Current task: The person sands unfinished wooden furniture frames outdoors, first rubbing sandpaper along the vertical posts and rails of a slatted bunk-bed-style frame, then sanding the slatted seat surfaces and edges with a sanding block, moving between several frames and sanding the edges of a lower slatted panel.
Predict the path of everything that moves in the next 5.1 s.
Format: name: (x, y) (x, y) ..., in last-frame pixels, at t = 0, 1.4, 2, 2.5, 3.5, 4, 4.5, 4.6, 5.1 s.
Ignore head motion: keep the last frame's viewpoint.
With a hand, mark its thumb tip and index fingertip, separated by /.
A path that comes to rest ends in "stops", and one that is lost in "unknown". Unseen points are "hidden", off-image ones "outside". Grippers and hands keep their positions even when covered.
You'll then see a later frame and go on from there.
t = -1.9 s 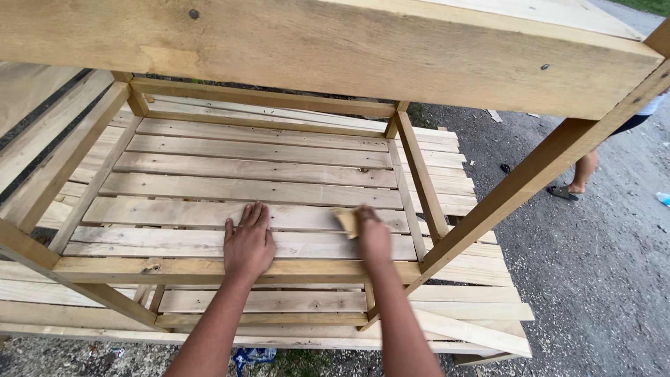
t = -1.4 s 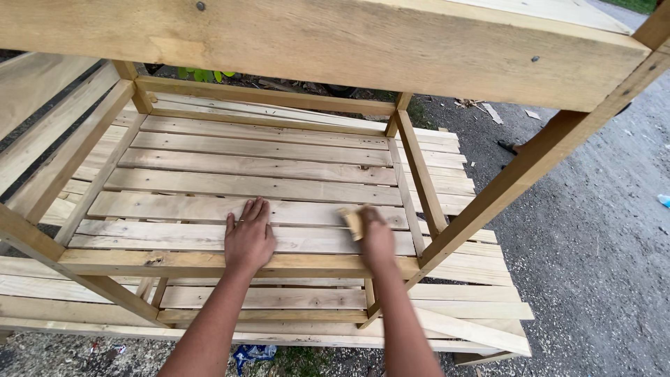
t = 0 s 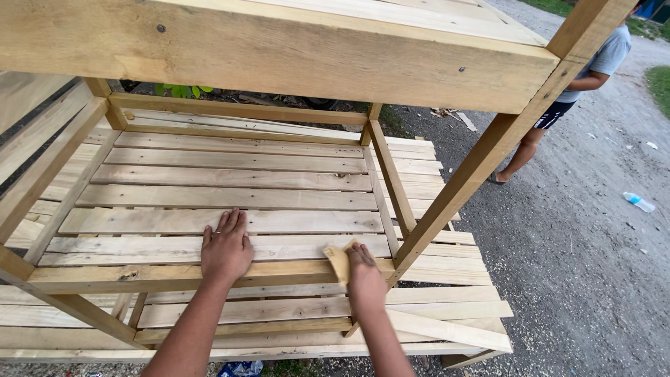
folded tan and black sandpaper: (341, 261) (336, 232) (334, 225) (329, 225) (341, 207) (324, 226) (310, 234) (324, 231) (340, 230)
left hand: (244, 235)/(240, 211) (253, 232)/(250, 211) stops
right hand: (352, 268)/(347, 249) (336, 240)/(339, 222) (344, 226)/(340, 216) (338, 231)/(332, 211) (340, 211)/(335, 200) (333, 225)/(323, 211) (332, 225)/(321, 215) (334, 231)/(327, 217) (332, 233)/(332, 216)

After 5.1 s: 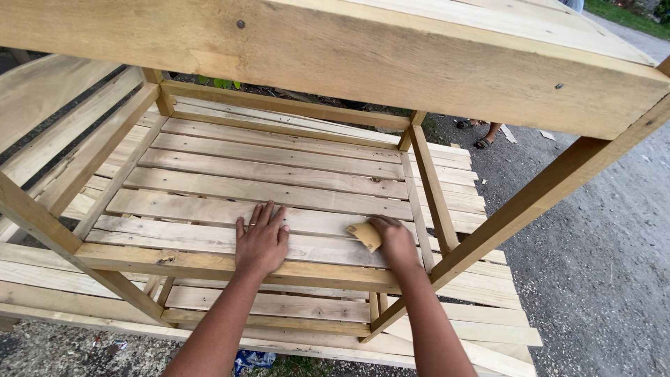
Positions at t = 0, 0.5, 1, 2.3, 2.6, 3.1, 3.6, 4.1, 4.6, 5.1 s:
folded tan and black sandpaper: (367, 235) (352, 235) (336, 235) (324, 224) (357, 225) (360, 234) (219, 233) (290, 239) (235, 250) (249, 206)
left hand: (285, 226)/(281, 206) (285, 226)/(281, 206) (285, 227)/(281, 206) (280, 227)/(277, 206) (279, 225)/(277, 205) (251, 215)/(264, 208) (168, 241)/(167, 223) (183, 260)/(167, 220) (176, 256)/(165, 220) (242, 174)/(240, 179)
right hand: (358, 237)/(360, 219) (359, 235)/(352, 221) (358, 234)/(346, 219) (343, 237)/(338, 220) (371, 233)/(363, 215) (370, 247)/(363, 226) (198, 261)/(186, 239) (285, 256)/(274, 232) (231, 271)/(228, 251) (241, 210)/(237, 204)

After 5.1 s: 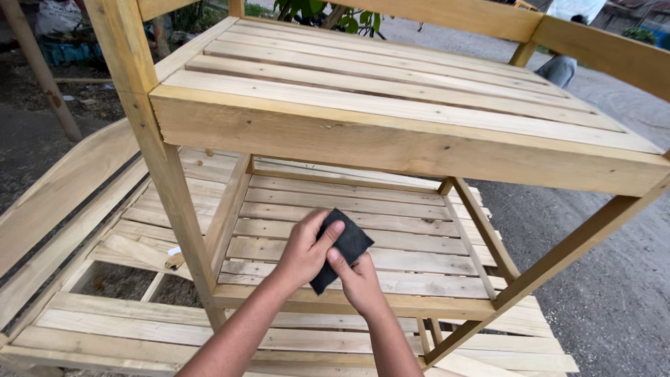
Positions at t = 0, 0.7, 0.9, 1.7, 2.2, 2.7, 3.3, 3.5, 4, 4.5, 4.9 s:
folded tan and black sandpaper: (341, 248) (404, 137) (503, 141) (381, 168) (333, 160) (451, 169) (343, 143) (328, 139) (344, 152) (355, 128) (383, 114)
left hand: (340, 222)/(334, 226) (346, 164)/(330, 108) (329, 157)/(330, 111) (328, 130)/(326, 110) (328, 131)/(319, 109) (345, 148)/(326, 123) (283, 111)/(282, 108) (246, 116)/(251, 101) (243, 119)/(257, 110) (255, 120)/(257, 110) (327, 123)/(320, 125)
right hand: (333, 251)/(325, 247) (409, 158)/(398, 121) (480, 143)/(492, 114) (380, 164)/(366, 147) (339, 166)/(329, 148) (435, 171)/(448, 143) (342, 147)/(326, 109) (326, 140)/(308, 110) (331, 151)/(325, 127) (344, 127)/(338, 102) (374, 117)/(380, 118)

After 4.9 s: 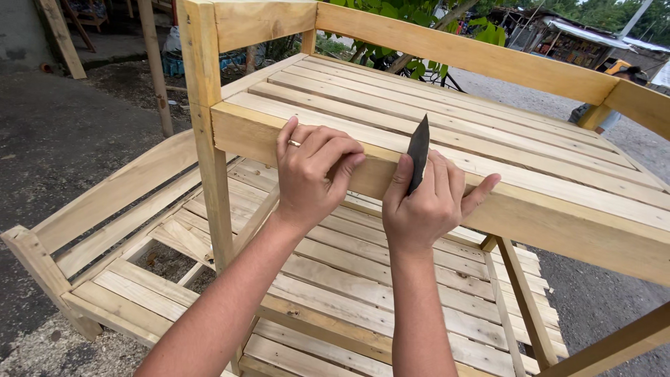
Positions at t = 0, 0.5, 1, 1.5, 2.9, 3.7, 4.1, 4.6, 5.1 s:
folded tan and black sandpaper: (420, 154) (416, 152) (355, 168) (350, 162) (367, 171) (391, 184) (393, 185) (397, 185) (418, 206)
left hand: (361, 154)/(355, 154) (352, 145)/(345, 146) (318, 181)/(319, 135) (328, 168)/(300, 120) (330, 174)/(300, 132) (328, 173)/(306, 135) (328, 174)/(307, 133) (326, 177)/(308, 134) (323, 177)/(310, 143)
right hand: (409, 156)/(417, 157) (405, 157)/(415, 157) (350, 166)/(345, 135) (353, 166)/(347, 136) (346, 174)/(354, 148) (374, 173)/(365, 153) (367, 174)/(363, 155) (397, 182)/(384, 164) (411, 210)/(408, 188)

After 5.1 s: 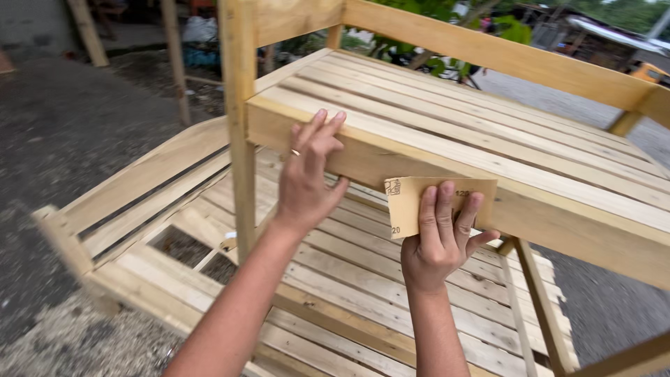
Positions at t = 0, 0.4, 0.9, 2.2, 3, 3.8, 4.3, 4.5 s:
folded tan and black sandpaper: (438, 206) (272, 243) (156, 323) (95, 200) (170, 206) (181, 199) (210, 170) (205, 171)
left hand: (345, 173)/(336, 138) (233, 255)/(223, 243) (137, 319)/(120, 308) (67, 190)/(75, 190) (105, 189)/(114, 194) (175, 172)/(182, 177) (204, 155)/(212, 157) (211, 156)/(220, 156)
right hand: (431, 210)/(429, 188) (284, 258)/(277, 237) (149, 303)/(136, 289) (105, 181)/(101, 177) (173, 194)/(185, 202) (175, 196)/(183, 203) (207, 166)/(209, 174) (199, 170)/(198, 178)

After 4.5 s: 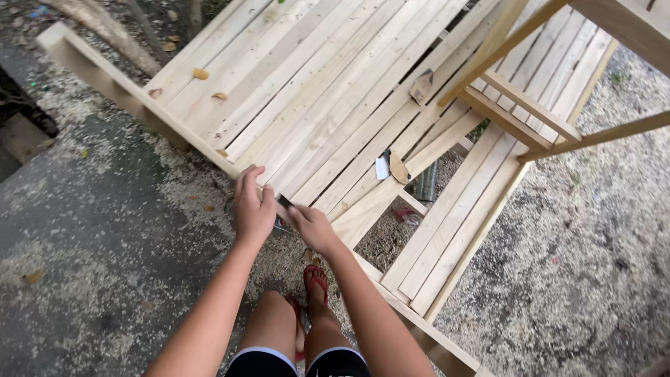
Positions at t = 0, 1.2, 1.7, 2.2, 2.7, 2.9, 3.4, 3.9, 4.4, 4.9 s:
folded tan and black sandpaper: (286, 203) (315, 244) (332, 265) (303, 224) (267, 205) (250, 199) (250, 186) (251, 190) (270, 208) (274, 204)
left hand: (269, 188)/(264, 172) (292, 182)/(291, 177) (330, 220)/(332, 216) (304, 176)/(313, 171) (247, 156)/(256, 144) (229, 147)/(236, 135) (232, 154)/(244, 143) (230, 151)/(241, 142) (267, 167)/(275, 154) (263, 166)/(270, 158)
right hand: (293, 210)/(293, 215) (314, 260)/(315, 232) (331, 272)/(338, 250) (290, 230)/(304, 211) (254, 219)/(255, 190) (252, 221)/(241, 185) (243, 202)/(241, 170) (249, 208)/(242, 174) (269, 224)/(265, 191) (271, 210)/(274, 205)

